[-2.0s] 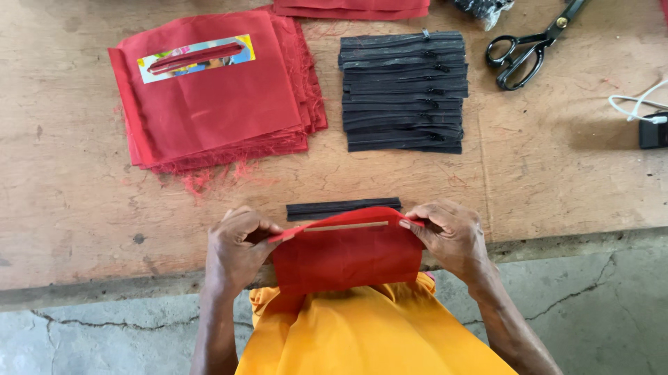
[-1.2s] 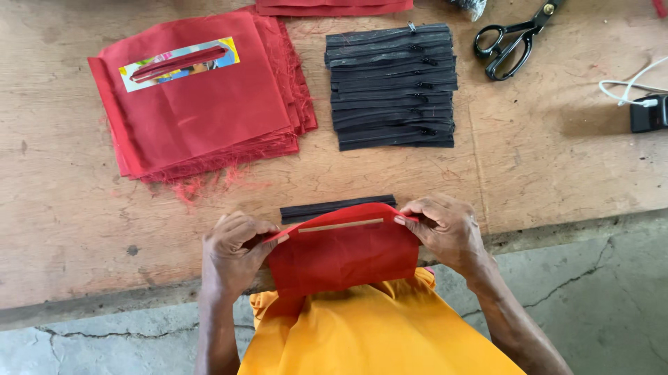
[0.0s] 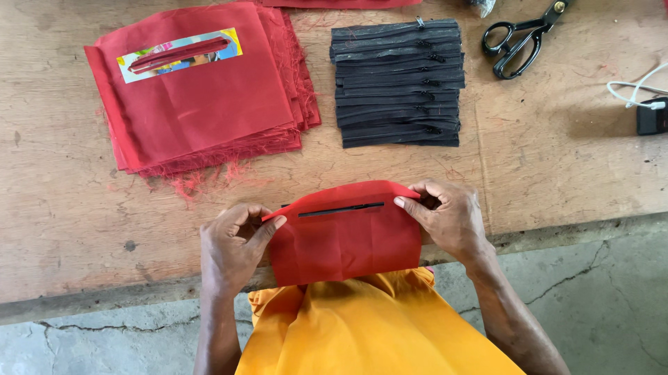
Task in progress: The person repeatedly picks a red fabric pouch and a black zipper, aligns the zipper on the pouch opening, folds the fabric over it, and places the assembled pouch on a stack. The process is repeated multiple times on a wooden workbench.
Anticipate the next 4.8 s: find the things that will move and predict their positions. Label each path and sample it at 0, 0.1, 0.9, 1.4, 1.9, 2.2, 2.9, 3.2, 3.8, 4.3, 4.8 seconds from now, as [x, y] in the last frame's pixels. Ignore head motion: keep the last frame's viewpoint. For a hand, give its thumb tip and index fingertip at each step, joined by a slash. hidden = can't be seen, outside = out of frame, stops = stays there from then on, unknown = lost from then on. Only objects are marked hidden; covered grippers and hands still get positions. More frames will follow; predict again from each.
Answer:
red fabric panel with slit: [344, 234] [345, 234] [342, 230] [335, 230] [334, 232] [335, 234] [337, 232] [340, 236] [343, 234] [342, 245] [366, 234]
black zipper: [341, 209] [341, 209] [341, 209] [341, 209] [341, 209] [341, 209] hidden hidden [342, 210] [347, 216] [362, 209]
left hand: [281, 221]/[267, 216] [282, 221]/[267, 216] [280, 216]/[264, 214] [281, 218]/[263, 209] [281, 217]/[261, 202] [283, 217]/[262, 202] [334, 219]/[335, 206] [337, 220]/[342, 209] [289, 215]/[284, 212] [346, 218]/[349, 166] [356, 216]/[364, 200]
right hand: [400, 202]/[407, 191] [400, 201]/[407, 192] [401, 201]/[422, 186] [347, 212]/[345, 204] [346, 215]/[343, 205] [329, 221]/[325, 212] [346, 217]/[340, 201] [346, 215]/[343, 202] [391, 211]/[393, 203] [385, 193]/[390, 188] [379, 206]/[380, 189]

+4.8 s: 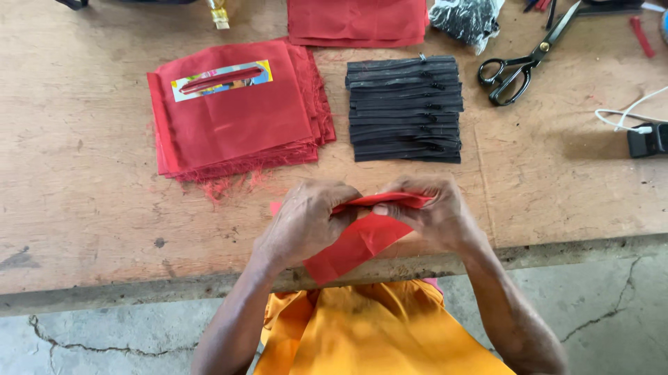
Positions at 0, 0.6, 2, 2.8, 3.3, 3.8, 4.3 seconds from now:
red fabric panel with slit: [363, 226] [375, 206] [387, 87] outside outside stops
black zipper: [360, 205] [378, 186] [391, 51] outside outside stops
black zipper: [401, 64] [401, 64] [401, 64] [401, 64] [401, 64] [401, 64] [408, 22]
left hand: [356, 217]/[363, 203] [347, 202]/[346, 194] [317, 56]/[303, 44] outside outside [416, 60]/[423, 54] [414, 59]/[431, 27]
right hand: [377, 212]/[378, 198] [410, 178]/[414, 174] [448, 51]/[452, 36] outside outside [462, 60]/[455, 50] [446, 22]/[447, 3]

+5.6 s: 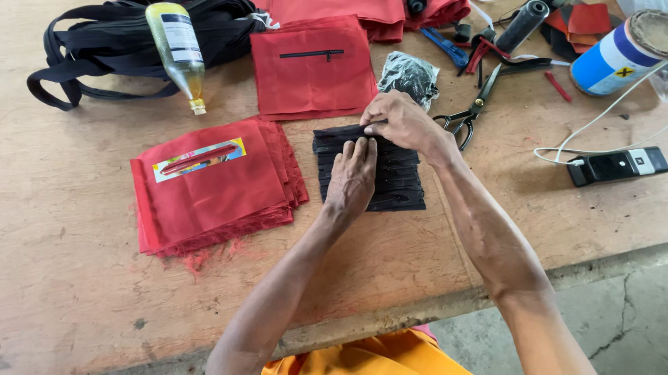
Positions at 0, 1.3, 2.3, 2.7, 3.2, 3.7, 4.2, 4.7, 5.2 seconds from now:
black zipper: [358, 130] [388, 182] [379, 214] [373, 232] [347, 293] [337, 290] [335, 283] [329, 282] [323, 288]
left hand: [364, 167]/[369, 137] [379, 187]/[378, 170] [369, 210]/[372, 201] [367, 231]/[362, 221] [344, 290]/[346, 282] [343, 292]/[342, 282] [338, 286]/[336, 277] [289, 285]/[287, 279] [281, 298]/[270, 284]
right hand: [364, 128]/[360, 119] [390, 191]/[397, 179] [387, 204]/[383, 189] [388, 216]/[392, 199] [370, 281]/[372, 267] [374, 277]/[378, 261] [374, 273]/[379, 255] [374, 270]/[379, 262] [373, 276]/[379, 269]

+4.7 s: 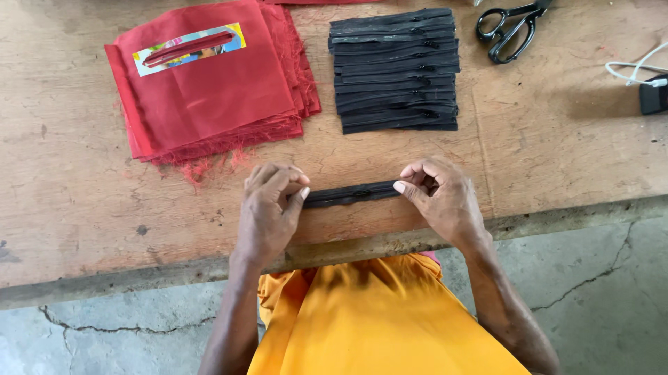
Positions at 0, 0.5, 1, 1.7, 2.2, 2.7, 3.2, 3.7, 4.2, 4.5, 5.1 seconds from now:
black zipper: [352, 194] [345, 199] [346, 203] [344, 214] stops
red fabric panel with slit: [199, 77] [199, 77] [199, 77] [191, 90] [198, 91] [110, 79] [287, 111] [350, 147] [363, 310] [344, 251] [340, 246]
left hand: [305, 193]/[303, 187] [296, 206]/[285, 191] [270, 150]/[267, 141] [251, 117]/[247, 109] [220, 95]/[222, 103] outside [167, 107]/[159, 94] [272, 147]/[268, 144] [295, 286]/[292, 278] [287, 258]/[279, 252] [283, 250]/[274, 246]
right hand: [397, 186]/[404, 178] [395, 193]/[403, 186] [400, 189]/[404, 183] [375, 184]/[380, 179] [285, 130]/[271, 106] [265, 169]/[248, 96] [364, 124]/[362, 98] [430, 132]/[440, 118] [430, 258]/[431, 246] [409, 233]/[413, 223] [404, 231]/[413, 224]

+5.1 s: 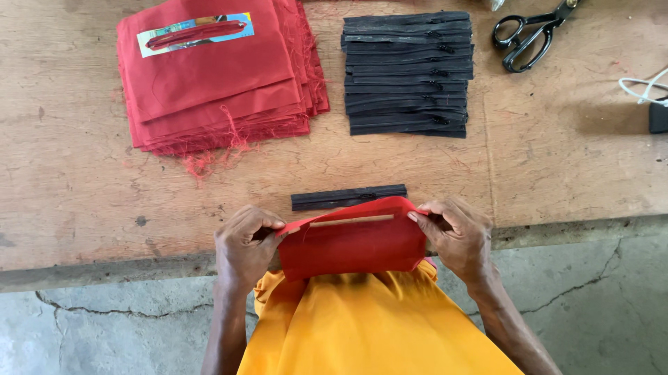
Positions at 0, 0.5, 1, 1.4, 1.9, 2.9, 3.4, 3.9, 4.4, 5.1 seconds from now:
red fabric panel with slit: [352, 240] [352, 239] [354, 237] [352, 235] [351, 227] stops
left hand: [285, 228]/[276, 225] [288, 228]/[279, 223] [288, 227]/[280, 220] [292, 223]/[281, 219] [290, 209]/[280, 208] [293, 207]/[280, 205] [293, 207]/[280, 205] [293, 210]/[281, 207] [294, 217]/[283, 212] [291, 219]/[267, 206]
right hand: [413, 216]/[424, 210] [413, 216]/[423, 211] [414, 214]/[425, 208] [414, 211]/[424, 206] [412, 197]/[422, 190] [411, 195]/[420, 188] [409, 196]/[418, 185] [411, 197]/[423, 180] [397, 200]/[395, 192] [394, 205]/[391, 200]

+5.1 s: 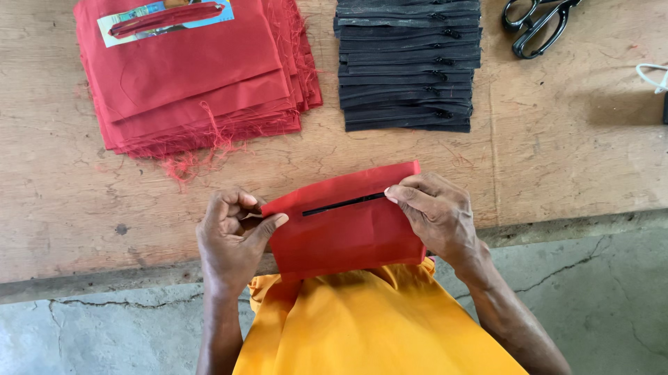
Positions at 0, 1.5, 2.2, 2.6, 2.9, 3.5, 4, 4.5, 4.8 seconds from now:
black zipper: [344, 203] [336, 206] [335, 197] [333, 195] [333, 195] [322, 201] stops
left hand: [280, 217]/[253, 204] [295, 214]/[284, 205] [300, 203]/[261, 166] [304, 198]/[266, 170] [307, 199]/[276, 174] [305, 209]/[274, 173] [298, 212]/[259, 174] [294, 207]/[260, 175] [295, 208]/[265, 175]
right hand: [392, 199]/[388, 194] [361, 213]/[360, 191] [365, 212]/[366, 201] [364, 212]/[364, 200] [363, 212]/[361, 201] [339, 203]/[330, 193] [329, 200]/[322, 186] stops

